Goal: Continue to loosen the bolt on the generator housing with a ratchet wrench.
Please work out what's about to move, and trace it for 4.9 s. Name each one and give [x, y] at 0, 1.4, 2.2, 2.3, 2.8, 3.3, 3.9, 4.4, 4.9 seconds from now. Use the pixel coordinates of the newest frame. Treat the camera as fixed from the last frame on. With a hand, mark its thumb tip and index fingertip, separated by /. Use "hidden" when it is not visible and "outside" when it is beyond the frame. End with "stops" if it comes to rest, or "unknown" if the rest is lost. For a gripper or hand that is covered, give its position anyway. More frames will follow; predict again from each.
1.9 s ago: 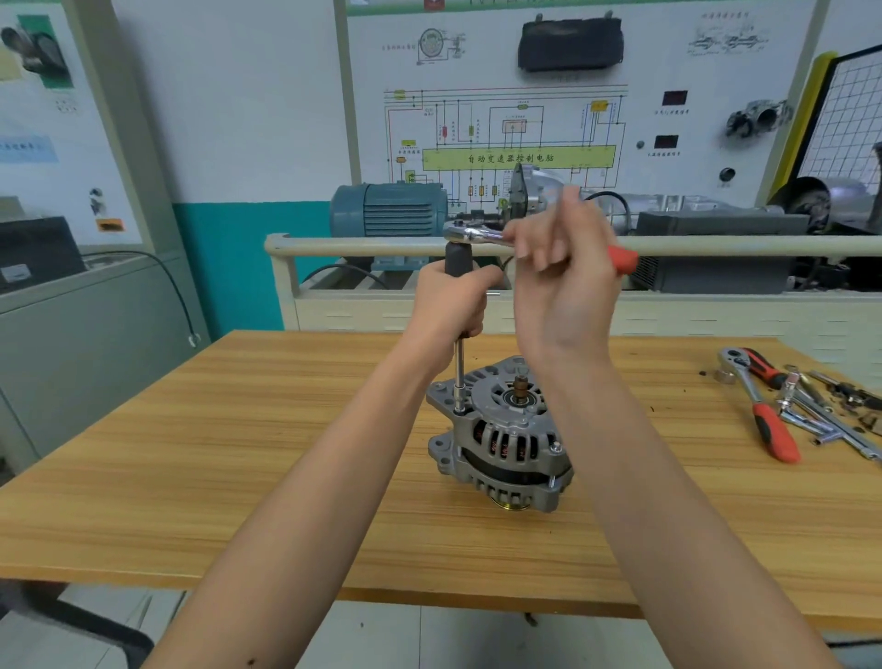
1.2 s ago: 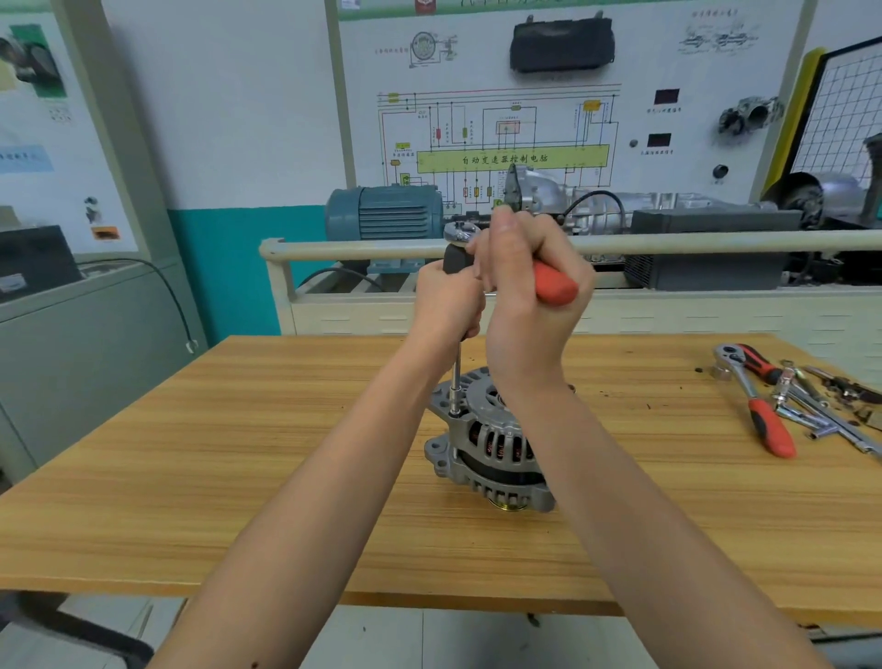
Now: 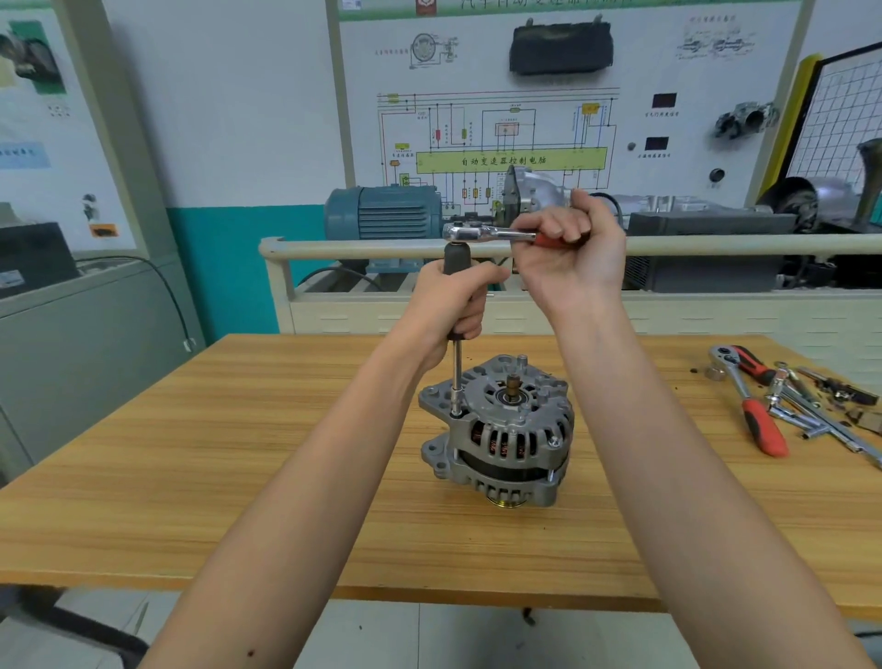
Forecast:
left hand: [502, 276]/[471, 291] [485, 280]/[462, 285] [486, 282]/[462, 287] [494, 283]/[466, 291] [477, 260]/[478, 275] [499, 290]/[463, 303] [495, 292]/[468, 301] [486, 272]/[467, 282] [495, 275]/[470, 280]
right hand: [567, 193]/[586, 231] [545, 191]/[557, 248] [542, 194]/[548, 255] [563, 189]/[583, 241] [485, 215]/[494, 252] [561, 192]/[586, 234] [551, 183]/[570, 237] [526, 203]/[531, 254] [559, 191]/[582, 233]

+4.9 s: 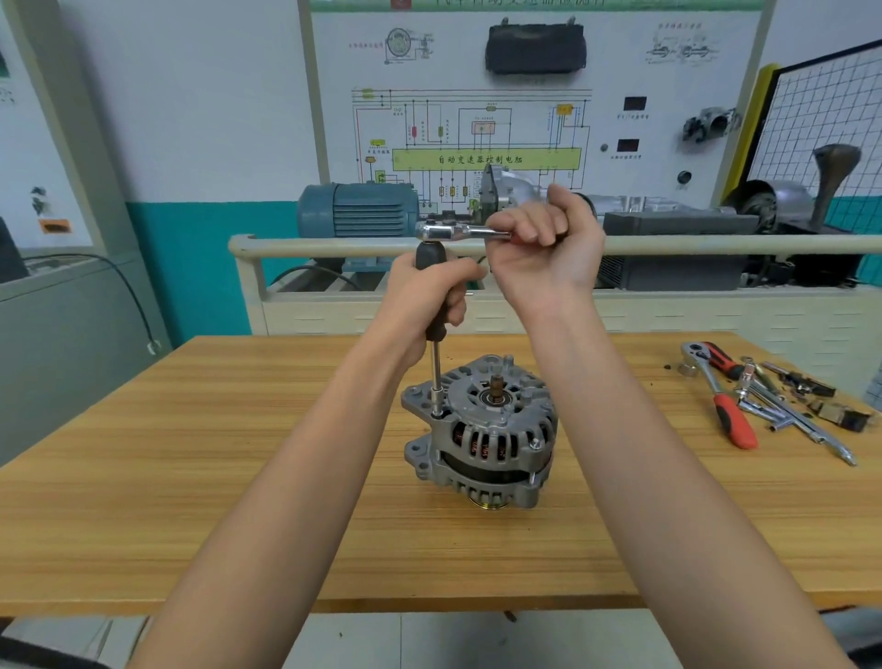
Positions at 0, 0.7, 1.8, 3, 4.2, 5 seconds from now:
left hand: [478, 274]/[453, 280] [474, 274]/[463, 278] [487, 272]/[451, 283] [472, 247]/[466, 269] [477, 270]/[453, 295] [473, 276]/[451, 287]
right hand: [542, 188]/[567, 232] [536, 179]/[563, 224] [553, 195]/[579, 239] [472, 208]/[493, 255] [540, 186]/[571, 231] [538, 184]/[563, 236]

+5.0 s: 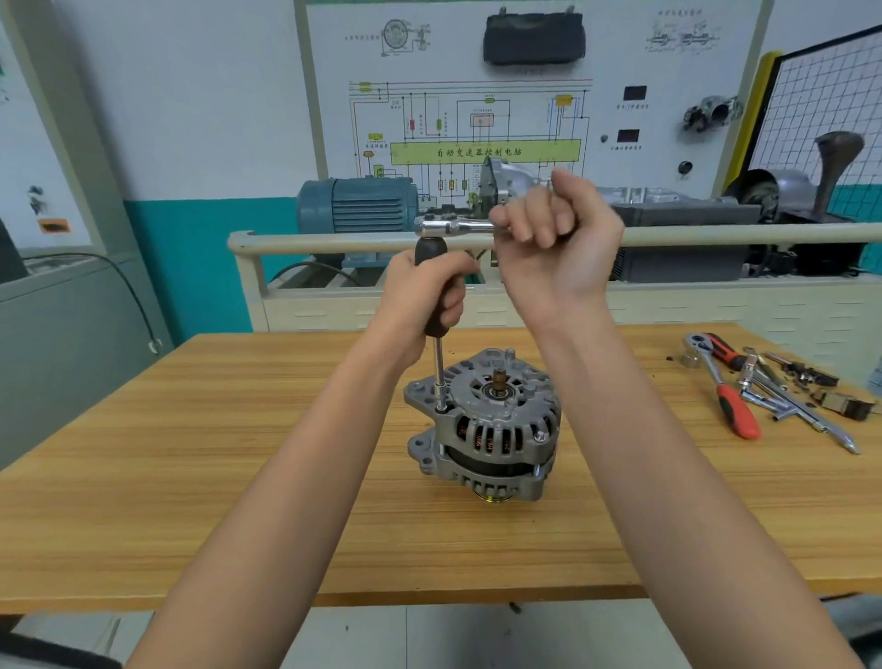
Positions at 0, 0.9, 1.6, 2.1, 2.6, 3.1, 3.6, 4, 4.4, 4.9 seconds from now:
red-handled ratchet wrench with black socket extension: [431, 248] [440, 247] [449, 251] [449, 246] [444, 251] [442, 247] [439, 248] [435, 247] [448, 251] [445, 246]
left hand: [474, 269]/[453, 280] [476, 269]/[456, 279] [476, 263]/[464, 271] [492, 269]/[459, 286] [479, 272]/[459, 277] [481, 267]/[453, 282] [488, 273]/[470, 280] [474, 266]/[448, 279] [480, 267]/[460, 274] [483, 272]/[454, 280]
right hand: [540, 175]/[566, 227] [544, 177]/[569, 239] [485, 215]/[508, 269] [560, 181]/[590, 233] [511, 193]/[529, 258] [552, 190]/[580, 244] [534, 179]/[556, 244] [545, 187]/[572, 240] [516, 200]/[530, 265] [557, 191]/[585, 241]

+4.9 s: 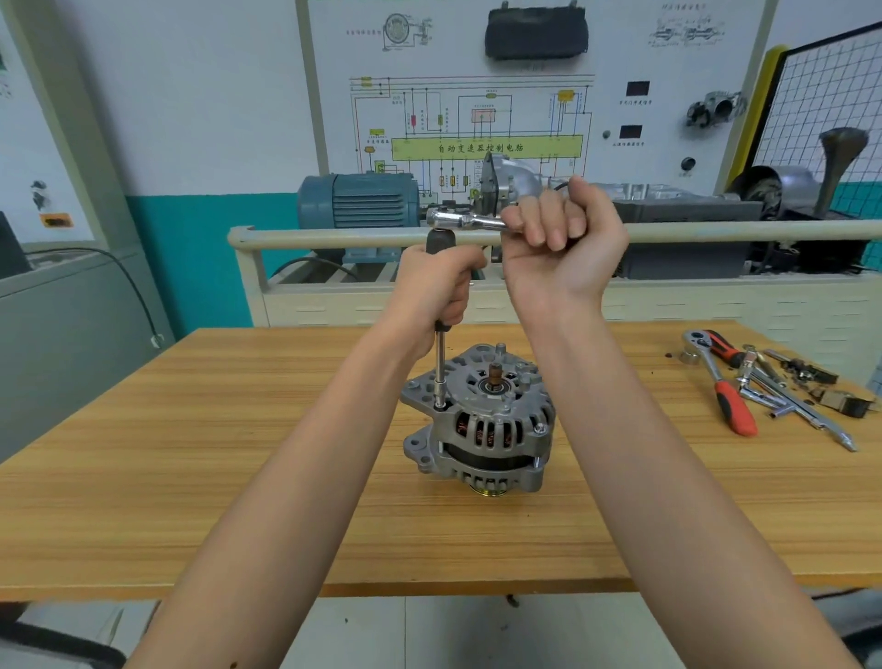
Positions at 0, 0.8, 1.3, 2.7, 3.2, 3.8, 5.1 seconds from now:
left hand: [479, 267]/[449, 274] [488, 261]/[453, 278] [470, 258]/[459, 264] [483, 268]/[451, 285] [468, 257]/[446, 269] [467, 245]/[452, 261] [442, 328]/[451, 320]
right hand: [552, 186]/[578, 235] [545, 175]/[578, 216] [491, 207]/[510, 261] [546, 179]/[576, 224] [516, 188]/[527, 250] [476, 222]/[487, 206] [427, 345]/[420, 355]

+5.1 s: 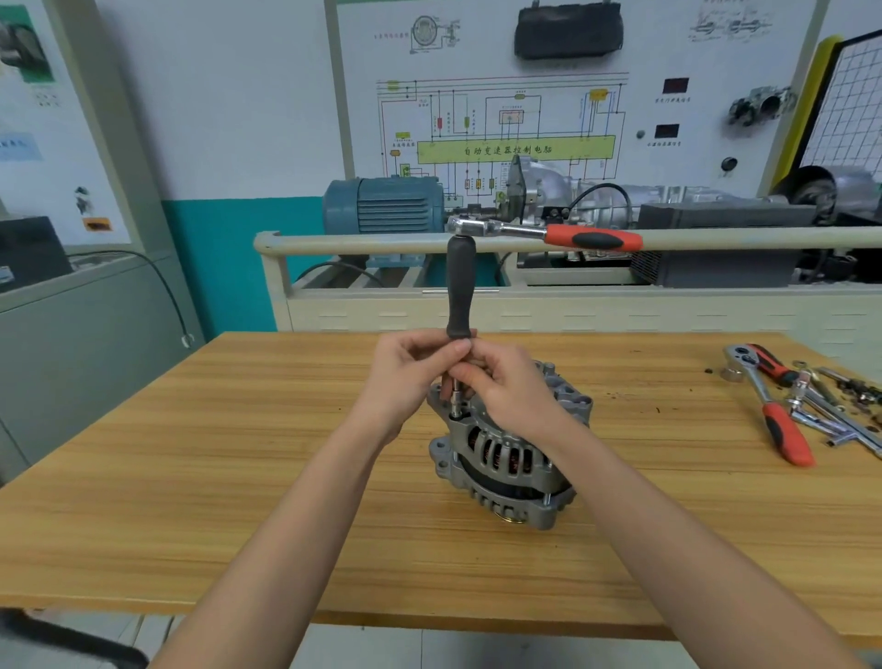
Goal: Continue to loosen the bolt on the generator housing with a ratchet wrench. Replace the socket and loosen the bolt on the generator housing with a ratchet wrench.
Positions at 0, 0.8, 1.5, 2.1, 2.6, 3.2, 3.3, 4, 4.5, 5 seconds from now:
red-handled ratchet wrench with black socket extension: [462, 257] [462, 257] [434, 186] [324, 275] [333, 379] [353, 446] [373, 451] [403, 449] [433, 480] [405, 495]
long steel bolt: [455, 443] [454, 442] [454, 390] [547, 307] [520, 306] [489, 311] [487, 310] [517, 328] [550, 348] [584, 367]
left hand: [467, 346]/[477, 337] [479, 346]/[470, 334] [461, 278]/[456, 284] [415, 266]/[412, 269] [416, 338]/[431, 343] [463, 345]/[445, 353] [466, 347]/[451, 364] [503, 345]/[491, 362] [485, 331]/[475, 359] [465, 276]/[463, 324]
right hand: [450, 362]/[443, 372] [435, 387]/[445, 373] [445, 361]/[442, 353] [521, 301]/[524, 296] [512, 290]/[484, 310] [483, 297]/[462, 321] [485, 293]/[461, 314] [546, 276]/[523, 289] [636, 190]/[612, 211] [559, 314]/[538, 338]

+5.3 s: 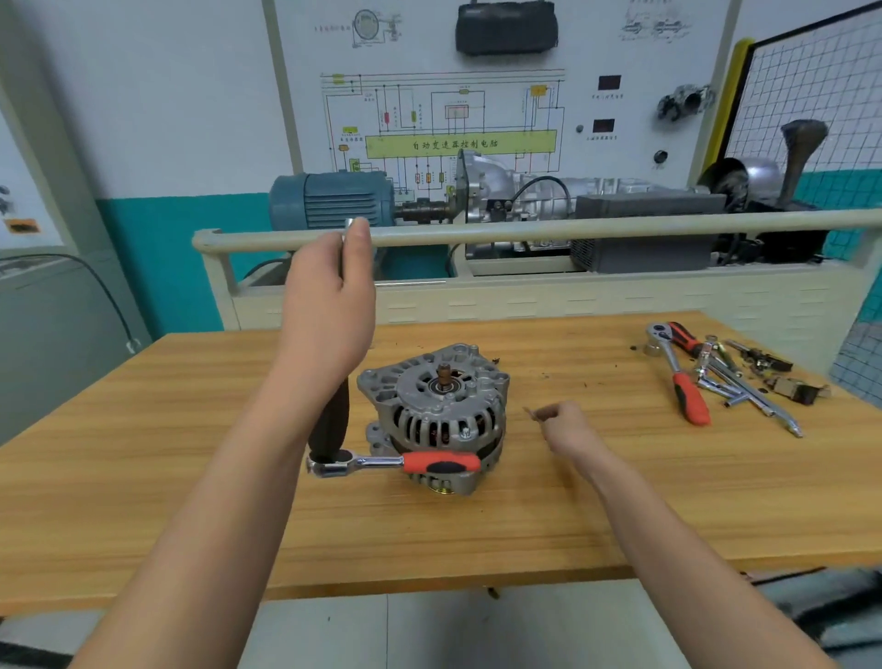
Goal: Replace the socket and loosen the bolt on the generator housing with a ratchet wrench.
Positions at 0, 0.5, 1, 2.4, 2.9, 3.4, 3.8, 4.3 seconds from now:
red-handled ratchet wrench with black socket extension: [327, 439] [366, 421] [433, 350] [470, 253] [458, 253] [458, 252] [447, 254] [434, 271]
silver generator (alternator): [438, 417] [438, 417] [438, 417] [450, 429] [450, 430] [450, 427] [440, 426] [440, 426]
long steel bolt: [533, 417] [520, 436] stops
left hand: [356, 213]/[367, 280] [359, 207]/[379, 262] [303, 224]/[332, 243] [431, 360]/[445, 353] [427, 364]/[443, 355] [421, 370]/[444, 355] [453, 368]/[459, 344] [456, 326]/[434, 346]
right hand: [549, 421]/[535, 418] [528, 443]/[526, 428] [483, 402]/[465, 325] [432, 245]/[455, 285] [423, 248]/[441, 280] [422, 253]/[444, 277] [409, 255]/[426, 285] [520, 197]/[495, 208]

